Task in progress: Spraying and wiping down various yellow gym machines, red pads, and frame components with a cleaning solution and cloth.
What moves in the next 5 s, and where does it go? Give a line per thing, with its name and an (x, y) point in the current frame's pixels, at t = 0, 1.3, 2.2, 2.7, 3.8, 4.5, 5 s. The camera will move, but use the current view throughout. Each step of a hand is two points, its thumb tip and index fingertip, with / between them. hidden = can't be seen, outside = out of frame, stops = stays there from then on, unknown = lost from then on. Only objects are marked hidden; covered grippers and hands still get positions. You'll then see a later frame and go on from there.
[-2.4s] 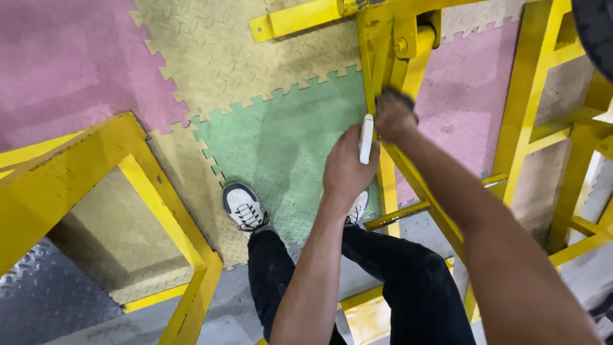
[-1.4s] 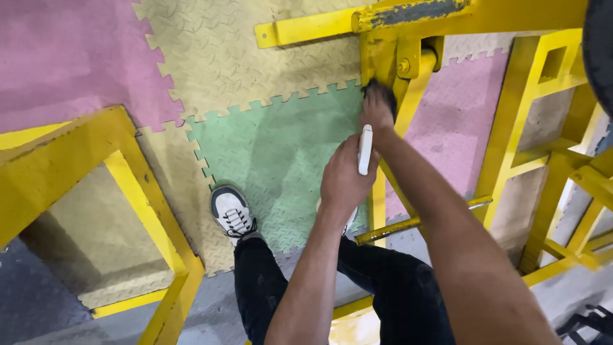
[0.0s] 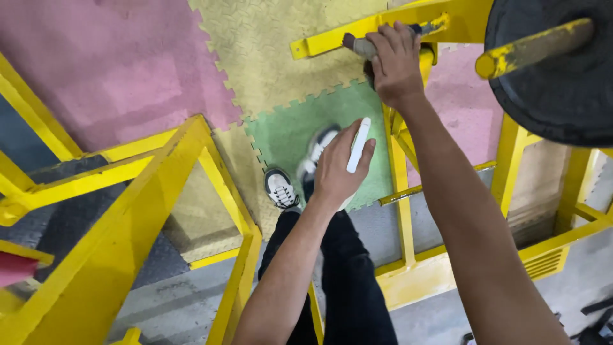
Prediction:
white spray bottle: (357, 149) (373, 106) (438, 218) (510, 245) outside outside outside
dark cleaning cloth: (364, 47) (369, 49) outside outside outside outside (454, 78)
left hand: (371, 141)/(362, 119) (393, 94)/(380, 68) (480, 210)/(478, 160) (529, 256)/(560, 184) outside outside outside
right hand: (377, 59)/(371, 37) (375, 69)/(371, 50) (604, 119)/outside (606, 86)/outside outside (610, 111)/outside (444, 111)/(441, 81)

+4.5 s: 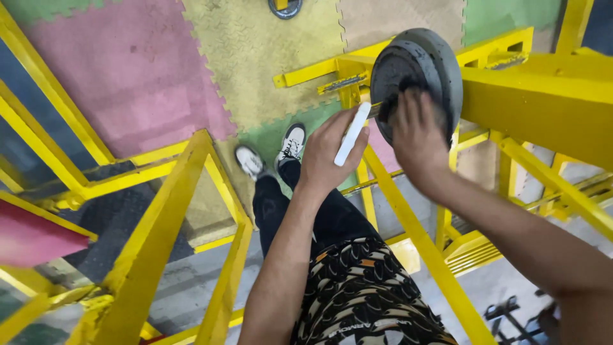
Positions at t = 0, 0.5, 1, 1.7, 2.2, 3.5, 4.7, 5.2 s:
white spray bottle: (351, 137) (361, 128) (342, 102) (365, 97) (363, 94) (466, 67) outside (520, 33)
dark cleaning cloth: (410, 101) (373, 108) (442, 132) (443, 120) (404, 39) (432, 127) (461, 78) (546, 86)
left hand: (365, 129)/(362, 110) (373, 132)/(376, 107) (358, 106)/(363, 84) (386, 102)/(393, 73) (386, 97)/(387, 70) (483, 84)/(472, 75) (513, 18)/outside (542, 45)/(548, 26)
right hand: (398, 135)/(401, 111) (368, 127)/(366, 109) (417, 152)/(417, 125) (415, 154)/(426, 121) (397, 60)/(397, 39) (428, 141)/(452, 132) (432, 76)/(441, 79) (490, 94)/(525, 74)

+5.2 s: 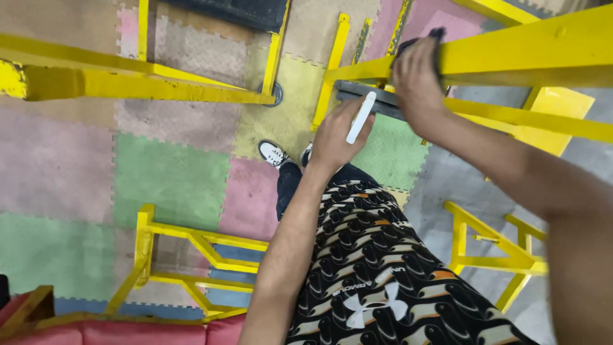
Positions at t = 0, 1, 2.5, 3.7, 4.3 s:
white spray bottle: (360, 120) (321, 81) (315, 51) (319, 29) (332, 19)
dark cleaning cloth: (421, 46) (389, 60) (344, 74) (362, 56) (353, 59)
left hand: (371, 117)/(368, 99) (332, 86)/(336, 67) (318, 51)/(319, 43) (326, 28)/(325, 24) (340, 19)/(339, 13)
right hand: (399, 83)/(405, 53) (368, 75)/(376, 69) (336, 93)/(335, 84) (358, 54)/(370, 53) (344, 64)/(353, 74)

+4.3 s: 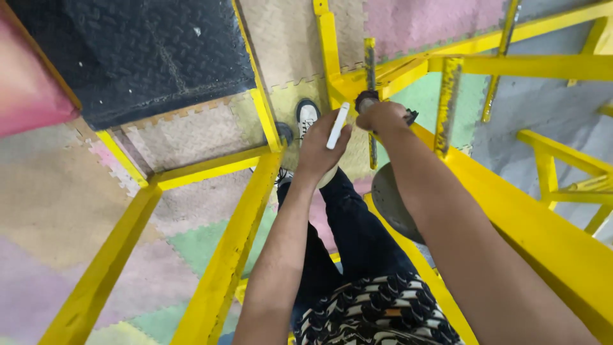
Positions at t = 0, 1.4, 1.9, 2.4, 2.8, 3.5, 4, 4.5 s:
white spray bottle: (337, 128) (403, 164) (371, 204) (289, 241) (272, 230) (294, 201) (284, 194) (287, 205)
dark cleaning cloth: (370, 103) (432, 84) (432, 155) (306, 175) (280, 174) (296, 161) (251, 175) (253, 197)
left hand: (350, 127)/(341, 110) (426, 169)/(418, 140) (392, 207)/(385, 177) (303, 237)/(289, 223) (281, 229)/(264, 223) (297, 198)/(283, 202) (290, 197)/(268, 193) (290, 201)/(273, 200)
right hand: (361, 122)/(376, 118) (423, 104)/(464, 79) (399, 172)/(425, 147) (313, 183)/(303, 158) (284, 183)/(288, 176) (292, 155)/(290, 152) (251, 176)/(250, 173) (246, 190)/(242, 194)

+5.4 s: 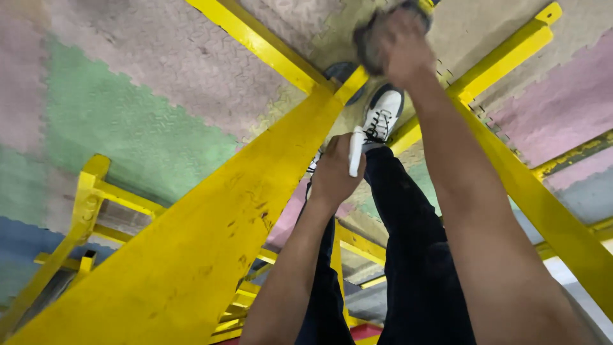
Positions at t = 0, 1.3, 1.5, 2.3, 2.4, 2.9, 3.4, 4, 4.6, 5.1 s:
white spray bottle: (355, 153) (342, 171) (335, 183) (298, 246) (292, 252) (256, 268) (262, 249) (276, 217) (272, 199) (257, 237)
dark cleaning cloth: (381, 40) (320, 86) (326, 88) (304, 143) (302, 147) (302, 187) (307, 241) (292, 115) (334, 82) (297, 112)
left hand: (363, 156)/(356, 136) (348, 177)/(336, 153) (343, 183)/(331, 162) (313, 246)/(295, 223) (307, 252)/(288, 230) (272, 270)/(255, 250) (267, 256)/(271, 238) (279, 218)/(270, 198) (272, 199)/(267, 183) (257, 240)/(251, 219)
right hand: (385, 55)/(379, 38) (323, 97)/(320, 85) (327, 94)/(326, 87) (312, 134)/(304, 123) (314, 137)/(302, 127) (311, 187)/(305, 164) (329, 268)/(314, 242) (295, 138)/(272, 113) (329, 106)/(324, 88) (305, 142)/(288, 116)

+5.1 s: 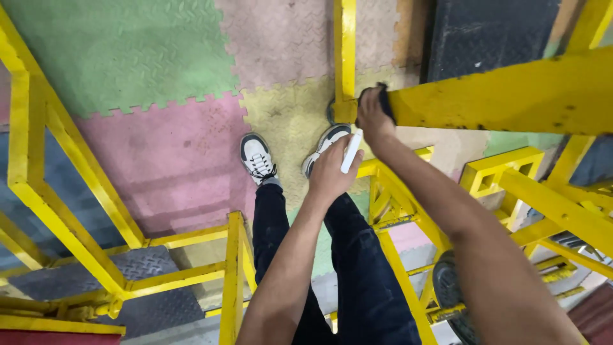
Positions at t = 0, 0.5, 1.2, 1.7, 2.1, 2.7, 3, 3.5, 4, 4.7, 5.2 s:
white spray bottle: (351, 153) (376, 173) (346, 158) (328, 100) (330, 78) (339, 32) (331, 14) outside outside (332, 22) (329, 23)
dark cleaning cloth: (381, 99) (438, 83) (413, 90) (335, 70) (361, 34) (353, 34) (345, 12) outside outside (350, 10) (348, 62)
left hand: (361, 152)/(353, 137) (391, 172)/(383, 152) (360, 158)/(350, 139) (341, 96)/(330, 83) (338, 76)/(330, 62) (345, 35)/(339, 17) (334, 23)/outside outside outside (341, 26)/(330, 13) (339, 26)/(329, 10)
right hand: (367, 120)/(367, 97) (427, 105)/(435, 69) (394, 108)/(400, 81) (334, 76)/(352, 56) (359, 43)/(378, 21) (361, 14)/(358, 18) (352, 11)/(362, 4) outside (335, 8)/outside (340, 31)/(331, 11) (324, 73)/(329, 61)

